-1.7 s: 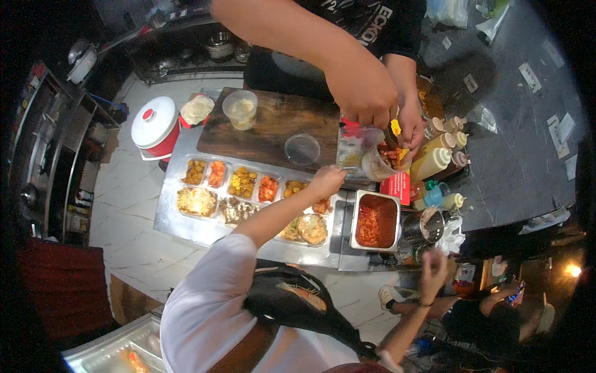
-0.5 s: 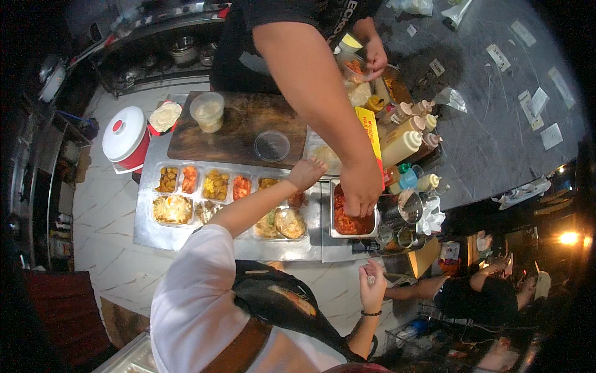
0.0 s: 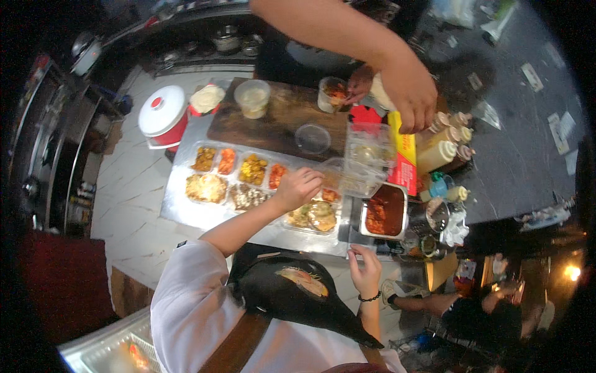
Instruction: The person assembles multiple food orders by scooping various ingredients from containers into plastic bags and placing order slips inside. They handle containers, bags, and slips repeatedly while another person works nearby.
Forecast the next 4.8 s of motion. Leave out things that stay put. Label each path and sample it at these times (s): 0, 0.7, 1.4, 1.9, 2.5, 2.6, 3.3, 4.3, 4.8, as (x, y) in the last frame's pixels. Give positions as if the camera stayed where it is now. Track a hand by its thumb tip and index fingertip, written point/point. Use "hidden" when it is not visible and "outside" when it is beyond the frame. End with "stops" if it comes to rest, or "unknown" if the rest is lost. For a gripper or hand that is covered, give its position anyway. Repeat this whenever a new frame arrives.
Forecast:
compartment meal tray with fried egg and yellow rice: (210, 174) (210, 174) (210, 174) (210, 176) (207, 193) (206, 195) (196, 184) (202, 179) (196, 177)
clear plastic tray lid: (346, 179) (206, 176) (214, 175) (213, 174) (208, 192) (206, 193) (198, 183) (202, 177) (196, 175)
left hand: (318, 188)/(318, 184) (175, 201)/(180, 202) (207, 156)/(207, 146) (207, 149)/(206, 138) (203, 180)/(201, 158) (209, 181)/(200, 160) (204, 175)/(204, 154) (202, 210)/(202, 185) (215, 205)/(211, 181)
right hand: (351, 253)/(355, 248) (238, 166)/(238, 162) (247, 162)/(252, 150) (245, 163)/(252, 155) (236, 185)/(245, 174) (236, 188)/(245, 176) (209, 173)/(223, 156) (248, 180)/(257, 163) (380, 169)/(379, 172)

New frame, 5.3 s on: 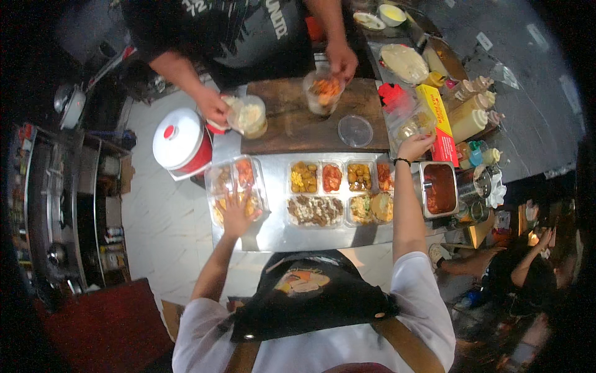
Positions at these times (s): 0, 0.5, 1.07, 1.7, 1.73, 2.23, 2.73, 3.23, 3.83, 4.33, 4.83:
compartment meal tray with beef and white sauce: (315, 194) (315, 194) (315, 194) (315, 194) (315, 194) (315, 194) (316, 195) (308, 220) (309, 217) (302, 209) (305, 203)
clear plastic tray lid: (412, 121) (408, 123) (401, 120) (422, 121) (409, 125) (317, 188) (318, 192) (309, 217) (310, 215) (304, 207) (306, 202)
right hand: (419, 135)/(435, 133) (422, 137)/(434, 129) (416, 132)/(422, 130) (460, 163)/(460, 163) (451, 173)/(452, 172) (352, 209)/(354, 206) (347, 219)/(352, 212) (340, 243)/(345, 239) (334, 238)/(341, 230) (304, 200)/(315, 179) (417, 129)/(433, 128)

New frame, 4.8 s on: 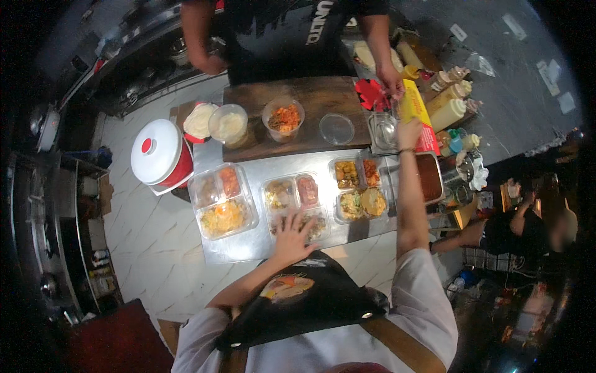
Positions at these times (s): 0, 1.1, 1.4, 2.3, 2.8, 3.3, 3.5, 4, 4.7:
clear plastic tray lid: (389, 126) (333, 172) (350, 188) (357, 189) (361, 190) (355, 177) (356, 176) (359, 179) (359, 179)
round clear plastic lid: (337, 129) (337, 129) (337, 129) (337, 129) (337, 129) (337, 129) (337, 129) (331, 129) (284, 195)
left hand: (317, 244)/(313, 219) (294, 180)/(292, 167) (324, 173)/(318, 159) (353, 187)/(342, 164) (366, 225)/(369, 203) (367, 212)/(368, 188) (367, 210)/(365, 185) (298, 239)/(284, 218) (264, 200)/(258, 187)
right hand: (397, 122)/(413, 120) (343, 198)/(352, 173) (377, 175)/(381, 161) (366, 172)/(368, 156) (372, 192)/(384, 176) (371, 187)/(382, 171) (360, 169)/(371, 152) (321, 142)/(336, 109) (288, 224)/(296, 192)

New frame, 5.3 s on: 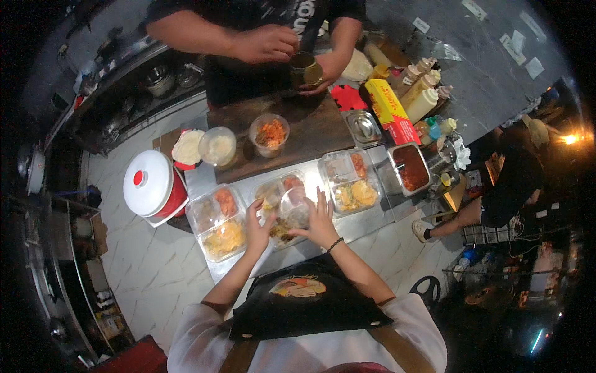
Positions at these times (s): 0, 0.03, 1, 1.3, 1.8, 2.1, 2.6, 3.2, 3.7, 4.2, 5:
round clear plastic lid: (296, 208) (297, 208) (314, 221) (295, 224) (301, 215) stops
large squeeze bottle of white sauce: (421, 105) (421, 105) (448, 84) (389, 100) (319, 114) (321, 110) (306, 95) (334, 121) (449, 85) (425, 108) (425, 108)
printed paper order slip: (517, 41) (517, 41) (517, 41) (517, 41) (517, 41) (517, 41) (517, 41) (517, 41) (517, 41) (517, 41) (478, 74)
left hand: (273, 216)/(261, 202) (273, 215)/(261, 201) (327, 220)/(313, 213) (297, 225)/(283, 216) (239, 249)/(224, 241) (238, 251)/(223, 243) (244, 248)/(230, 238) (255, 239)/(242, 229) (292, 211)/(278, 199) (343, 208)/(332, 195) (360, 201)/(345, 189)
right hand: (292, 231)/(306, 198) (293, 231)/(306, 198) (446, 77)/(462, 70) (388, 115)/(390, 85) (308, 124)/(299, 107) (304, 116)/(301, 108) (289, 107)/(287, 104) (334, 136)/(323, 108) (438, 91)/(455, 80) (443, 99)/(451, 90) (489, 86)/(486, 87)

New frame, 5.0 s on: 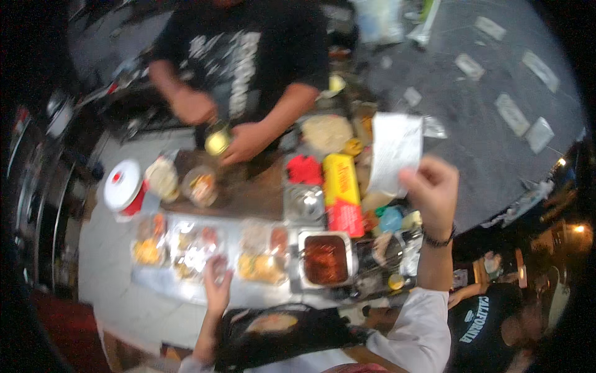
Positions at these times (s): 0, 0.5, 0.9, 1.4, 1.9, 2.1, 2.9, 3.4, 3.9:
printed paper order slip: (396, 154) (203, 293) (185, 319) (209, 351) (207, 356) (213, 362) (164, 337) (123, 299) (112, 276)
left hand: (230, 272)/(219, 256) (179, 268)/(187, 265) (164, 294)/(171, 292) (196, 344)/(199, 340) (190, 356)/(195, 349) (180, 356)/(191, 351) (130, 319)/(142, 319) (95, 276)/(104, 278) (88, 259)/(94, 259)
right hand: (406, 172)/(405, 173) (202, 311)/(207, 299) (423, 330)/(465, 316) (439, 309)/(467, 299) (475, 266)/(492, 256) (398, 295)/(413, 280) (301, 321)/(306, 314) (220, 304)/(225, 295) (187, 298)/(193, 285)

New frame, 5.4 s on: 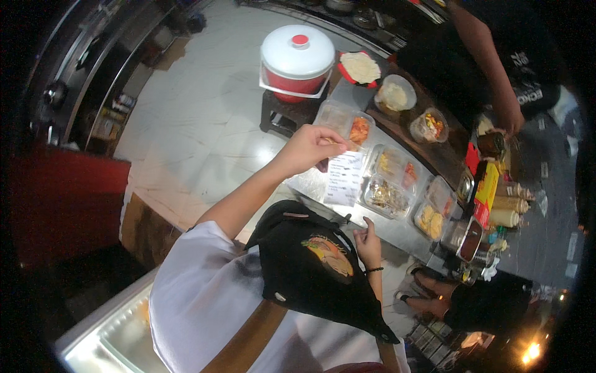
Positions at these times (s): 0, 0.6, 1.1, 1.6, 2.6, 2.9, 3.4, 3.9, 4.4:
compartment meal tray with fried egg and yellow rice: (345, 131) (341, 139) (340, 141) (347, 147) stops
clear plastic tray lid: (345, 129) (342, 137) (341, 139) (348, 146) stops
round clear plastic lid: (397, 197) (397, 197) (397, 197) (397, 189) (427, 122) (425, 120) (442, 125) (441, 132) (441, 132)
printed paper order slip: (344, 178) (329, 165) (333, 168) stops
white plastic bag: hidden hidden hidden (524, 302) (524, 302) (524, 302) (524, 302) (524, 302) (447, 349)
left hand: (343, 150)/(344, 150) (336, 152)/(334, 127) (333, 143)/(317, 103) (337, 152)/(324, 113) (312, 174)/(296, 154) (328, 178)/(317, 159) (314, 178)/(310, 159) (377, 214)/(383, 206) (403, 300)/(405, 295)
right hand: (355, 231)/(366, 218) (353, 241)/(363, 229) (370, 226)/(381, 217) (383, 190)/(412, 183) (417, 124)/(433, 110) (418, 121)/(424, 108) (434, 123)/(449, 112) (410, 307)/(408, 318) (433, 307)/(432, 305)

